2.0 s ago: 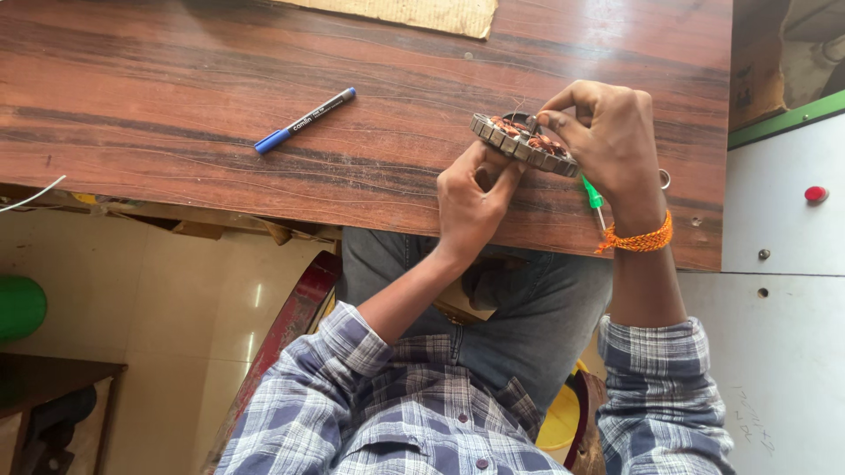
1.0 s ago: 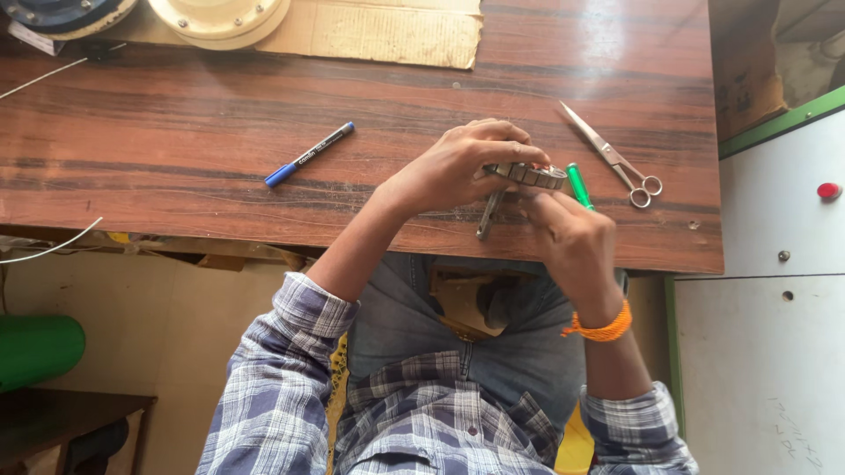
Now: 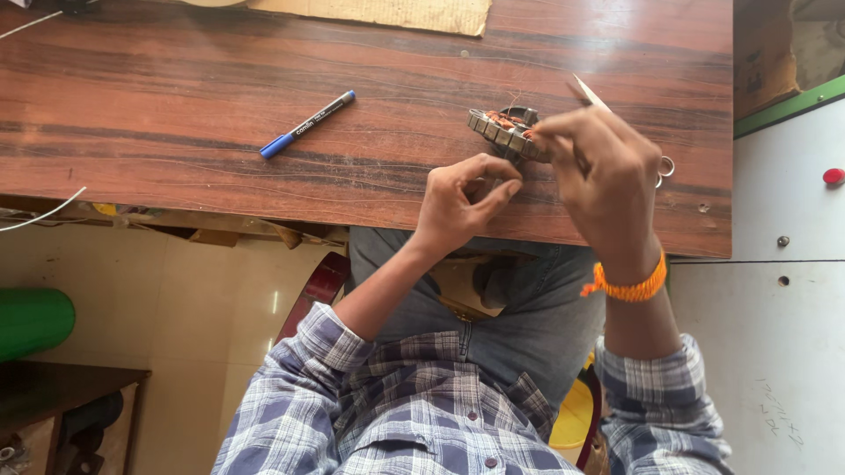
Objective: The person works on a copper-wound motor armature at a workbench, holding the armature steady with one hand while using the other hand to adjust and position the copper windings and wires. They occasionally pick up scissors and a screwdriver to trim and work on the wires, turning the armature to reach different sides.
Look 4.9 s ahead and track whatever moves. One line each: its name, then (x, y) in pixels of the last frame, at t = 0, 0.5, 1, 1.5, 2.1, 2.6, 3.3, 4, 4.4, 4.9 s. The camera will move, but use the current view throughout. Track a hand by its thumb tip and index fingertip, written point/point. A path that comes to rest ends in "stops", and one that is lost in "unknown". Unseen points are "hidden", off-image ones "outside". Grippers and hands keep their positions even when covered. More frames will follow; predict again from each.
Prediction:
copper-wound motor armature: (515, 135) (521, 138) (530, 138) (521, 140) (520, 149) (528, 150) (518, 137) (530, 136) (526, 135) (526, 150)
left hand: (515, 186)/(514, 177) (511, 179)/(511, 175) (529, 162)/(528, 161) (530, 164)/(529, 143) (513, 166)/(538, 103) (523, 163)/(540, 123) (509, 201)/(506, 194) (517, 170)/(517, 172) (540, 176)/(550, 150) (523, 165)/(549, 131)
right hand: (541, 127)/(545, 126) (533, 101)/(530, 101) (540, 112)/(555, 108) (569, 136)/(570, 124) (555, 174)/(552, 163) (548, 197)/(529, 177) (565, 203)/(569, 204) (551, 96)/(554, 89) (576, 110)/(581, 103) (569, 172)/(565, 162)

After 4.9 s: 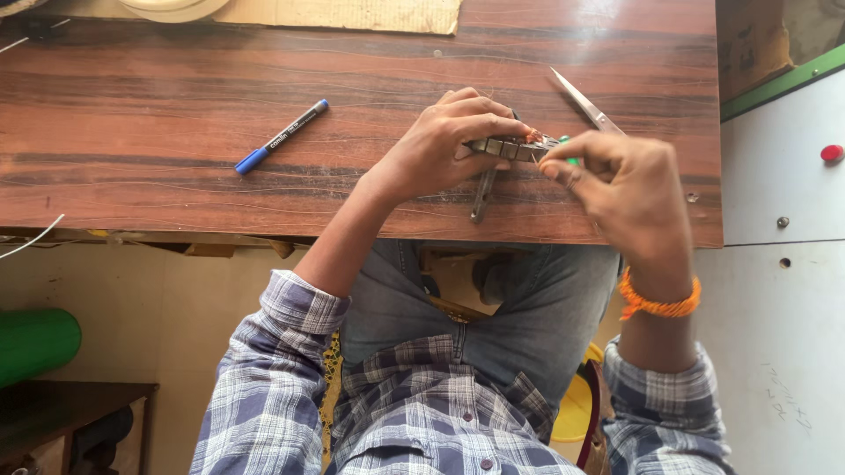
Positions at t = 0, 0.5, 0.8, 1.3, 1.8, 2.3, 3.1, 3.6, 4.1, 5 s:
copper-wound motor armature: (510, 146) (511, 145) (509, 142) (496, 129) (515, 131) (509, 132) (514, 149) (506, 136) (502, 131) (515, 146)
left hand: (507, 163)/(531, 127) (492, 173)/(524, 108) (487, 183)/(510, 171) (503, 175)/(492, 170) (514, 160)/(511, 160) (517, 166)/(503, 139) (507, 166)/(537, 121) (493, 188)/(509, 177) (501, 168)/(489, 169) (511, 168)/(534, 76)
right hand: (554, 167)/(550, 157) (521, 183)/(511, 167) (503, 200)/(498, 191) (525, 144)/(529, 140) (533, 105)/(529, 98) (553, 106)/(553, 102) (533, 184)/(522, 173) (516, 213)/(510, 204) (530, 116)/(536, 110) (583, 131)/(582, 123)

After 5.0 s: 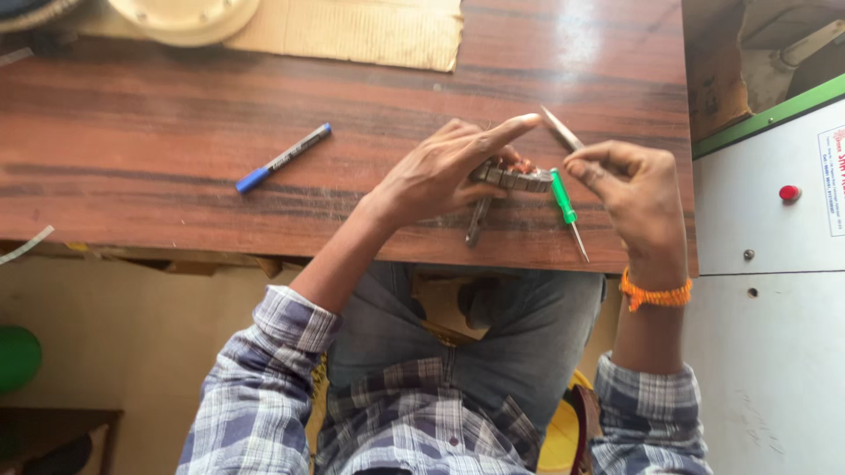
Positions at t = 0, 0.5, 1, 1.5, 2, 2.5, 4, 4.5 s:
copper-wound motor armature: (507, 175) (499, 178) (505, 180) (504, 177) (493, 160) (490, 158) (504, 176) (504, 171)
left hand: (502, 196)/(527, 113) (487, 202)/(500, 114) (497, 203)/(517, 161) (499, 192)/(518, 162) (475, 224)/(492, 212) (496, 199)/(489, 201) (496, 188)/(520, 160) (487, 210)/(525, 167)
right hand: (569, 164)/(568, 157) (539, 209)/(535, 197) (518, 219)/(513, 214) (503, 217)/(494, 204) (501, 244)/(493, 230) (519, 151)/(521, 145) (517, 201)/(521, 196) (495, 220)/(491, 214)

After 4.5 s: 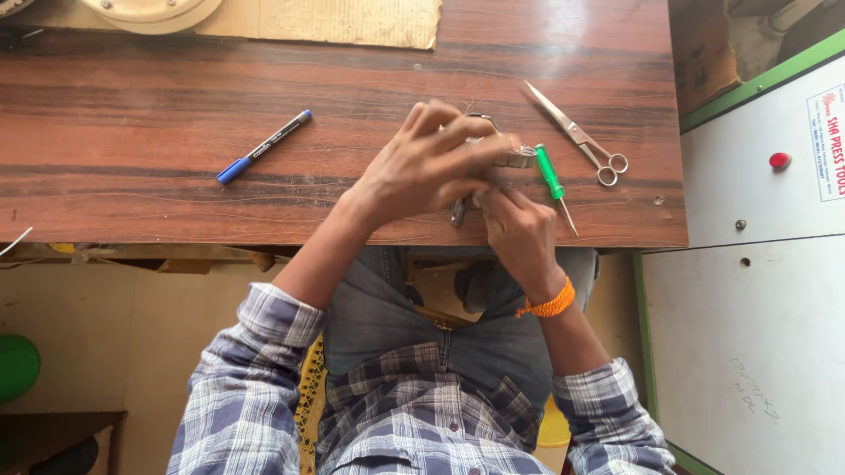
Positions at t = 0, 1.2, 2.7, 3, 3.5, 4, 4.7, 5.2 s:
copper-wound motor armature: (491, 150) (493, 139) (492, 150) (480, 141) (480, 137) (497, 138) (491, 157) (492, 154)
left hand: (477, 192)/(511, 145) (488, 160)/(483, 161) (478, 174)/(498, 141) (469, 194)/(470, 184) (489, 178)/(482, 179) (505, 174)/(494, 171) (474, 170)/(499, 127) (479, 165)/(505, 129)
right hand: (486, 202)/(480, 195) (521, 107)/(519, 103) (496, 190)/(484, 183) (501, 214)/(505, 204) (505, 124)/(511, 122) (526, 103)/(530, 97) (530, 181)/(529, 174) (505, 187)/(497, 179)

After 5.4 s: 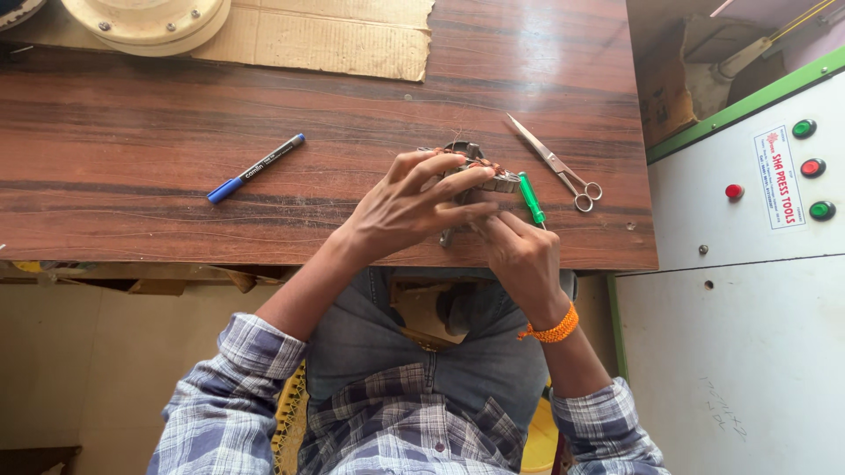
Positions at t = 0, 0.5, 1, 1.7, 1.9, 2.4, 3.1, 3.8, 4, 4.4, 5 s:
left hand: (456, 212)/(494, 206) (468, 211)/(459, 203) (477, 188)/(471, 184) (478, 200)/(504, 140) (473, 201)/(490, 124) (481, 198)/(494, 159) (459, 211)/(471, 206) (473, 207)/(464, 207) (477, 205)/(472, 209) (483, 181)/(483, 177) (480, 191)/(505, 125)
right hand: (476, 220)/(477, 216) (499, 184)/(506, 182) (501, 139)/(497, 135) (530, 157)/(533, 155) (515, 187)/(516, 183) (518, 198)/(512, 186) (488, 227)/(480, 214) (488, 159)/(496, 156) (502, 154)/(503, 149) (505, 141)/(503, 139) (544, 164)/(544, 158)

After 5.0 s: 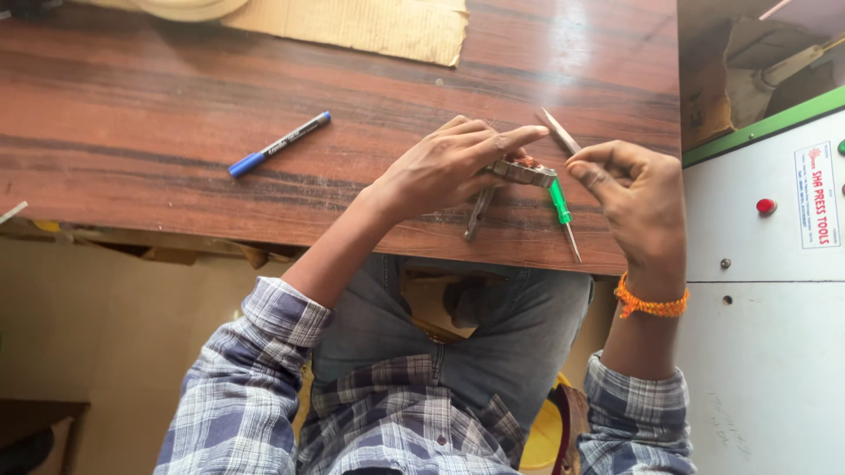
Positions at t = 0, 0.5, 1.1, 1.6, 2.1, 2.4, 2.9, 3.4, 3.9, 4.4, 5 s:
copper-wound motor armature: (512, 170) (506, 170) (499, 156) (497, 156) (508, 158) (512, 170) (506, 170) (506, 167) (506, 166) (499, 159) (504, 155)
left hand: (503, 185)/(537, 120) (499, 182)/(514, 136) (482, 210)/(488, 201) (491, 196)/(488, 197) (505, 177)/(493, 172) (506, 186)/(541, 120) (491, 179)/(523, 140) (495, 174)/(523, 140) (488, 215)/(513, 197) (490, 225)/(513, 208) (495, 195)/(497, 190)
right hand: (572, 163)/(573, 157) (523, 200)/(514, 194) (505, 241)/(507, 228) (529, 141)/(536, 143) (549, 135)/(552, 130) (594, 150)/(590, 148) (540, 204)/(537, 195) (514, 215)/(510, 209) (513, 228)/(512, 221) (520, 259)/(519, 249) (539, 131)/(536, 128)

